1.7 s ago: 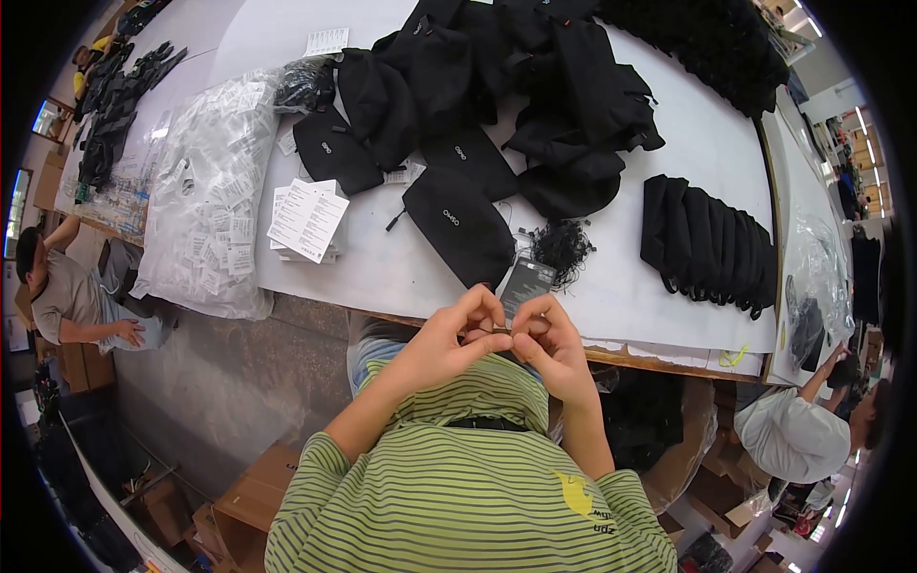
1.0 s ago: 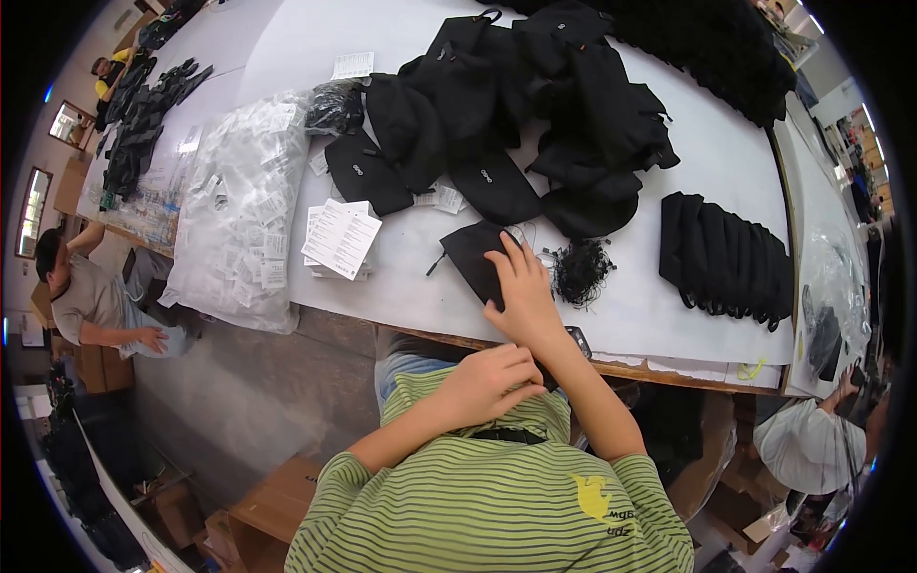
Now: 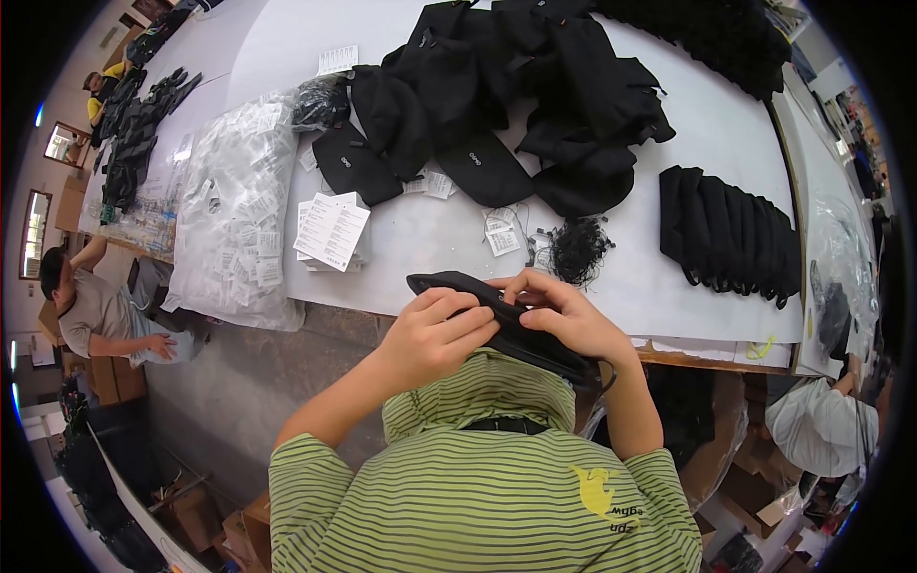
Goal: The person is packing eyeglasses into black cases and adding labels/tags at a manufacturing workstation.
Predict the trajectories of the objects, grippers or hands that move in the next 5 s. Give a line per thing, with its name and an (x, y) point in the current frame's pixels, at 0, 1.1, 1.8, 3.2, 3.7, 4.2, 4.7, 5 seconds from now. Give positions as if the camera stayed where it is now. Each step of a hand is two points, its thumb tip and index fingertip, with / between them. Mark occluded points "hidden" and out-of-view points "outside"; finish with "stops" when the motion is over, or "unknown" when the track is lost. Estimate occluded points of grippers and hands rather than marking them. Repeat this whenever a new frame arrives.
black zippered glasses pouch: (504, 327) (471, 371) (483, 414) (501, 381) (524, 342) (517, 302) (476, 274) (490, 278)
gray hang tag with string: hidden (635, 338) (600, 268) hidden hidden hidden hidden hidden
small white desiccant packet: (502, 239) (502, 239) (502, 239) (506, 244) (538, 325) (520, 304) hidden hidden
left hand: (473, 337)/(491, 322) (459, 386)/(460, 370) (472, 435)/(485, 417) (506, 251)/(505, 238) (527, 303)/(523, 291) (495, 292)/(462, 232) (479, 278)/(476, 255) (489, 281)/(487, 257)
right hand: (521, 316)/(511, 305) (650, 320)/(629, 295) (613, 271)/(588, 281) (534, 417)/(551, 400) (556, 380)/(577, 373) (551, 352)/(558, 337) (531, 339)/(541, 323) (566, 317)/(561, 335)

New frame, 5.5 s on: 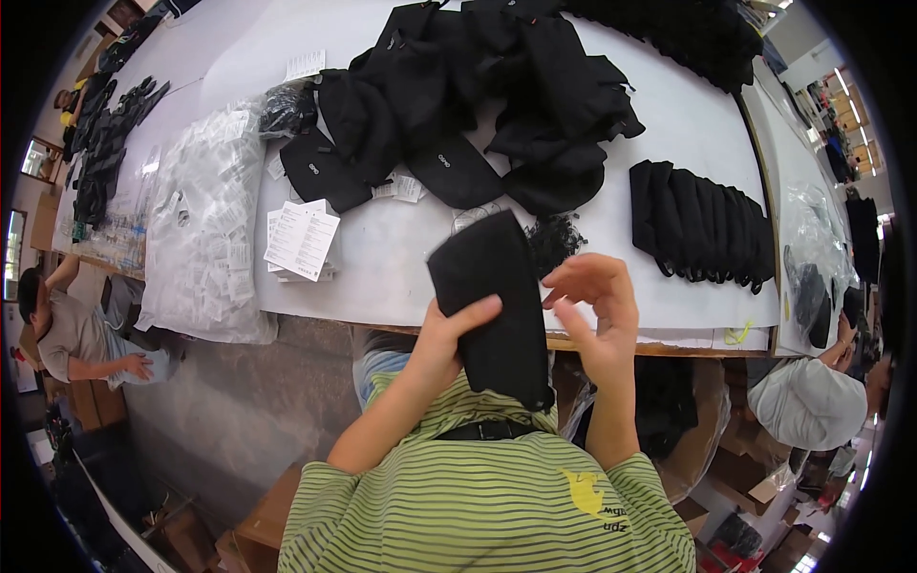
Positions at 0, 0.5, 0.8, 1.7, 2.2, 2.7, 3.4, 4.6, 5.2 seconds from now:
black zippered glasses pouch: (493, 307) (453, 270) (453, 267) (447, 274) (442, 277) (436, 283) (499, 342) (449, 299) (487, 338)
left hand: (497, 303)/(497, 277) (429, 257)/(441, 246) (431, 258)/(440, 245) (428, 255)/(446, 253) (416, 266)/(437, 255) (410, 275)/(427, 257) (487, 295)/(506, 293) (438, 254)/(460, 268) (481, 291)/(493, 293)
right hand: (552, 305)/(567, 270) (516, 343)/(525, 324) (525, 336)/(534, 318) (531, 347)/(535, 339) (519, 344)/(527, 333) (551, 355)/(556, 336) (545, 287)/(551, 274) (481, 380)/(484, 369) (536, 274)/(544, 270)

